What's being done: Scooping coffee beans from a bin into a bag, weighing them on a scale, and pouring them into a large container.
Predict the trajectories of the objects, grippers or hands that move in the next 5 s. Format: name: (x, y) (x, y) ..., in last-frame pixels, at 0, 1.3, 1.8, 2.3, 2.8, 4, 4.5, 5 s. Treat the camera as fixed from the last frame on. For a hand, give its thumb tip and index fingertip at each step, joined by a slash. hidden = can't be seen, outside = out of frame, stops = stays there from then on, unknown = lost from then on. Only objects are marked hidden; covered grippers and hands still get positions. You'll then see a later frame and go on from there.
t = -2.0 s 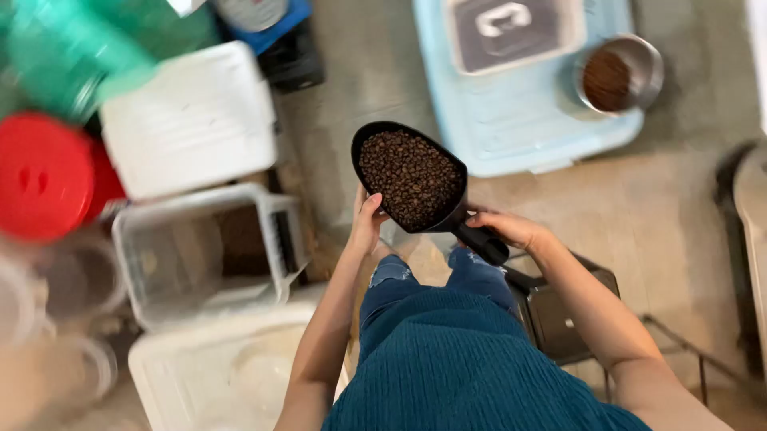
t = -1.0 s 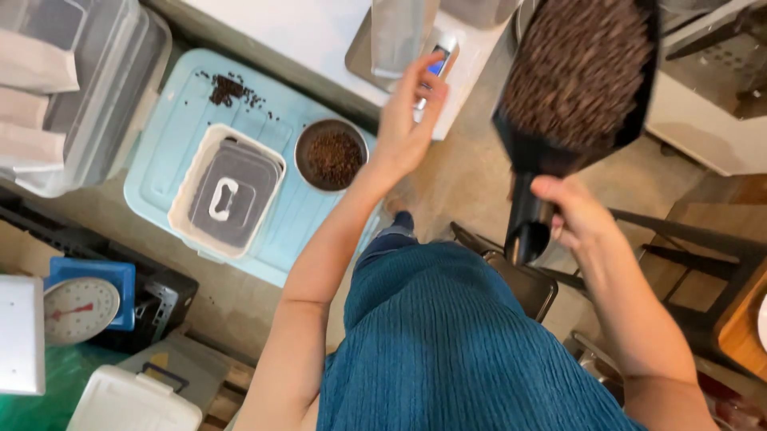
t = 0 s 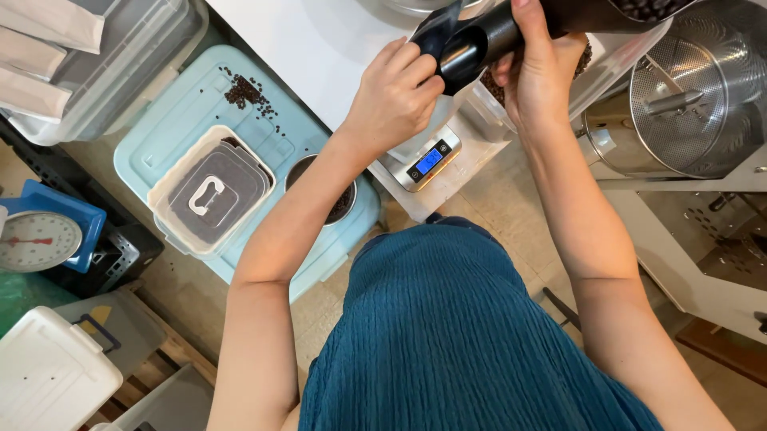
black funnel scoop: (581, 14) (593, 14) outside outside outside outside outside outside
white coffee bag: (434, 90) (456, 99) (422, 112) (388, 122) (377, 129) (378, 130) stops
left hand: (425, 72)/(423, 95) (438, 78)/(438, 100) (419, 87)/(416, 107) (371, 101)/(375, 118) (357, 112)/(364, 127) (361, 115)/(367, 129) (365, 117)/(368, 127) (361, 119)/(365, 144)
right hand: outside/(522, 35) outside/(537, 18) outside (427, 4)/outside (398, 12)/(427, 10) (407, 11)/(426, 8) (408, 9)/(434, 12) (410, 24)/(443, 18)

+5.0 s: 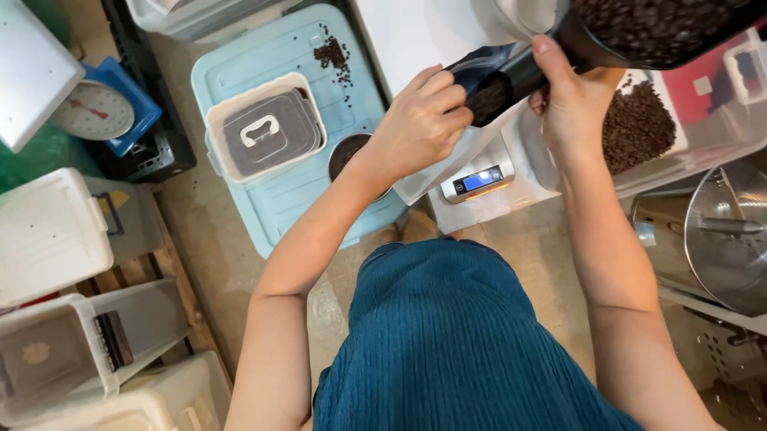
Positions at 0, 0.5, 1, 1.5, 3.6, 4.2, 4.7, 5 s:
black funnel scoop: (629, 30) (633, 54) (636, 68) (636, 71) (658, 162) (697, 163) (733, 118) (737, 118)
white coffee bag: (467, 126) (484, 127) (488, 126) (492, 123) (498, 122) (500, 132) stops
left hand: (458, 102)/(450, 127) (464, 108)/(465, 129) (471, 103)/(473, 126) (476, 101)/(478, 123) (455, 99)/(491, 112) (428, 153)/(434, 149) (475, 100)/(463, 115) (468, 110)/(462, 124)
right hand: (538, 37)/(569, 44) (545, 48)/(554, 68) (545, 59)/(554, 72) (549, 62)/(563, 78) (705, 149)/(689, 141) (703, 159)/(671, 154) (718, 134)/(686, 129) (738, 132)/(705, 135)

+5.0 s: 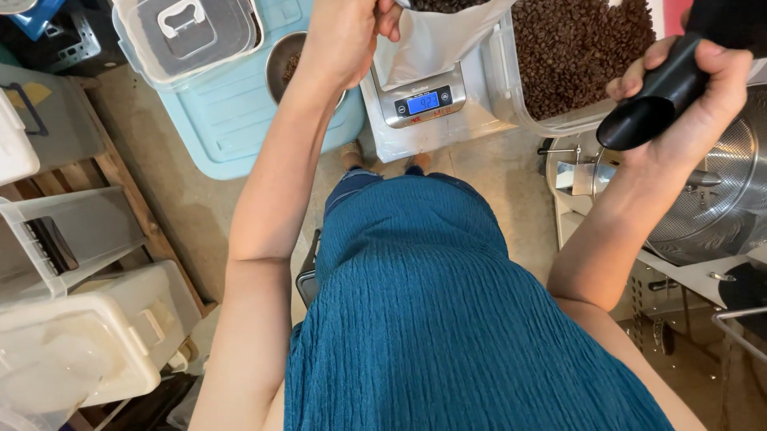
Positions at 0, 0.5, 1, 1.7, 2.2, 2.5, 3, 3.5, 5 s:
black funnel scoop: (713, 30) (711, 30) outside outside (638, 14) outside (2, 182) (2, 246) (43, 237)
white coffee bag: (437, 30) (437, 31) outside (425, 19) (425, 19) (425, 19) (425, 19) hidden hidden
left hand: outside/(374, 9) outside/(364, 13) outside/(370, 27) (329, 73)/(352, 107) (315, 105)/(324, 107) (264, 145)/(267, 146) (175, 245)/(172, 244) (138, 274)/(139, 271) (21, 298)/(22, 296)
right hand: (708, 49)/(670, 53) (707, 43)/(673, 39) (692, 36)/(659, 49) (688, 29)/(658, 35) (665, 18)/outside (360, 103)/(315, 58) (88, 226)/(107, 232) (48, 255)/(60, 243) (36, 233)/(51, 216)

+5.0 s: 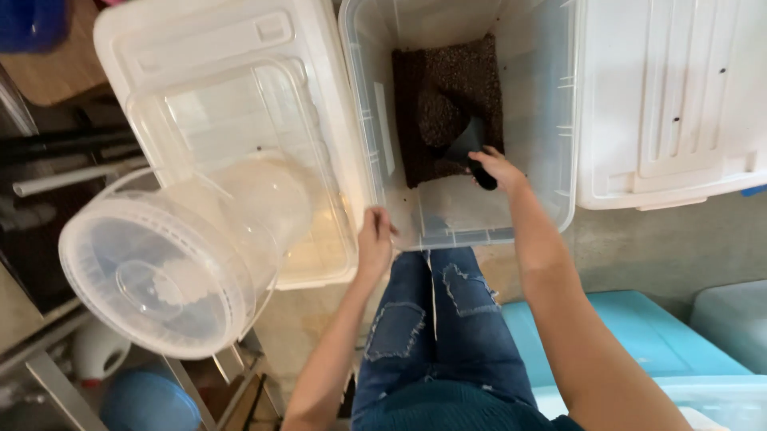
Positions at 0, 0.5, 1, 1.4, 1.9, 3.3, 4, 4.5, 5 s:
black funnel scoop: (451, 129) (437, 130) (443, 140) (443, 142) (461, 169) outside outside outside outside
left hand: (382, 216)/(386, 219) (282, 154)/(275, 147) (271, 154)/(257, 146) (270, 146)/(257, 140) (304, 97)/(294, 91) outside outside outside outside
right hand: (466, 152)/(480, 148) (474, 168)/(471, 162) (476, 181)/(473, 173) (474, 193)/(466, 180) (492, 236)/(485, 223) outside outside outside outside

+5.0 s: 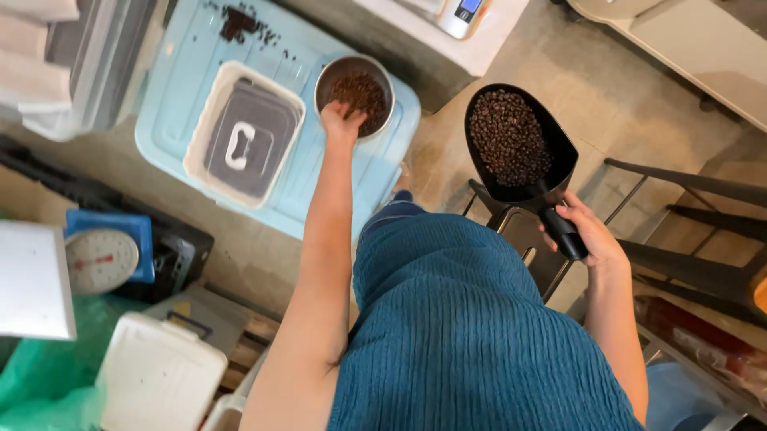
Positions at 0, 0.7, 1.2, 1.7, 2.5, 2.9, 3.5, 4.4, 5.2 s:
black funnel scoop: (521, 153) outside outside outside outside outside outside outside outside
left hand: (341, 104)/(340, 104) outside outside outside outside outside outside outside outside
right hand: (556, 209)/(546, 193) outside outside outside outside outside outside outside outside

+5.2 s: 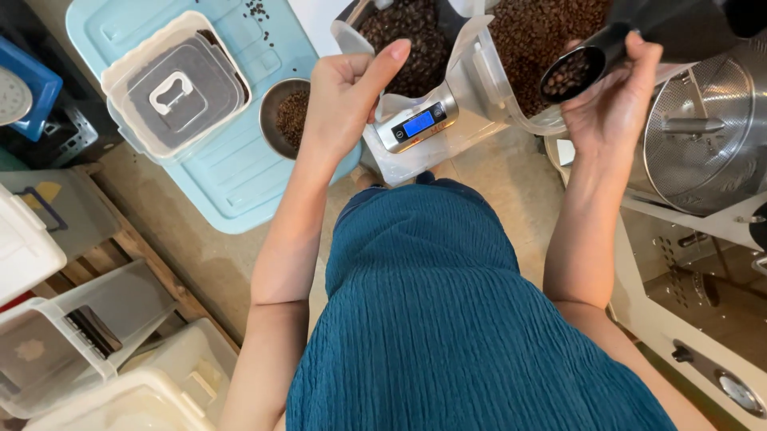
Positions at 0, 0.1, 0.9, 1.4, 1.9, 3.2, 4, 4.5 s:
black funnel scoop: (677, 30) (658, 33) (616, 49) (508, 131) (471, 189) (460, 164) (445, 155) (442, 155)
left hand: (404, 45)/(361, 111) (400, 47)/(364, 109) (322, 69)/(344, 140) (456, 127)/(465, 118) (435, 170)/(446, 171) (408, 147)/(432, 146) (396, 143)/(421, 145) (387, 150)/(412, 152)
right hand: (629, 34)/(609, 31) (615, 41)/(593, 42) (577, 79)/(555, 77) (450, 187)/(432, 178) (457, 195)/(451, 173) (417, 135)/(443, 165) unknown

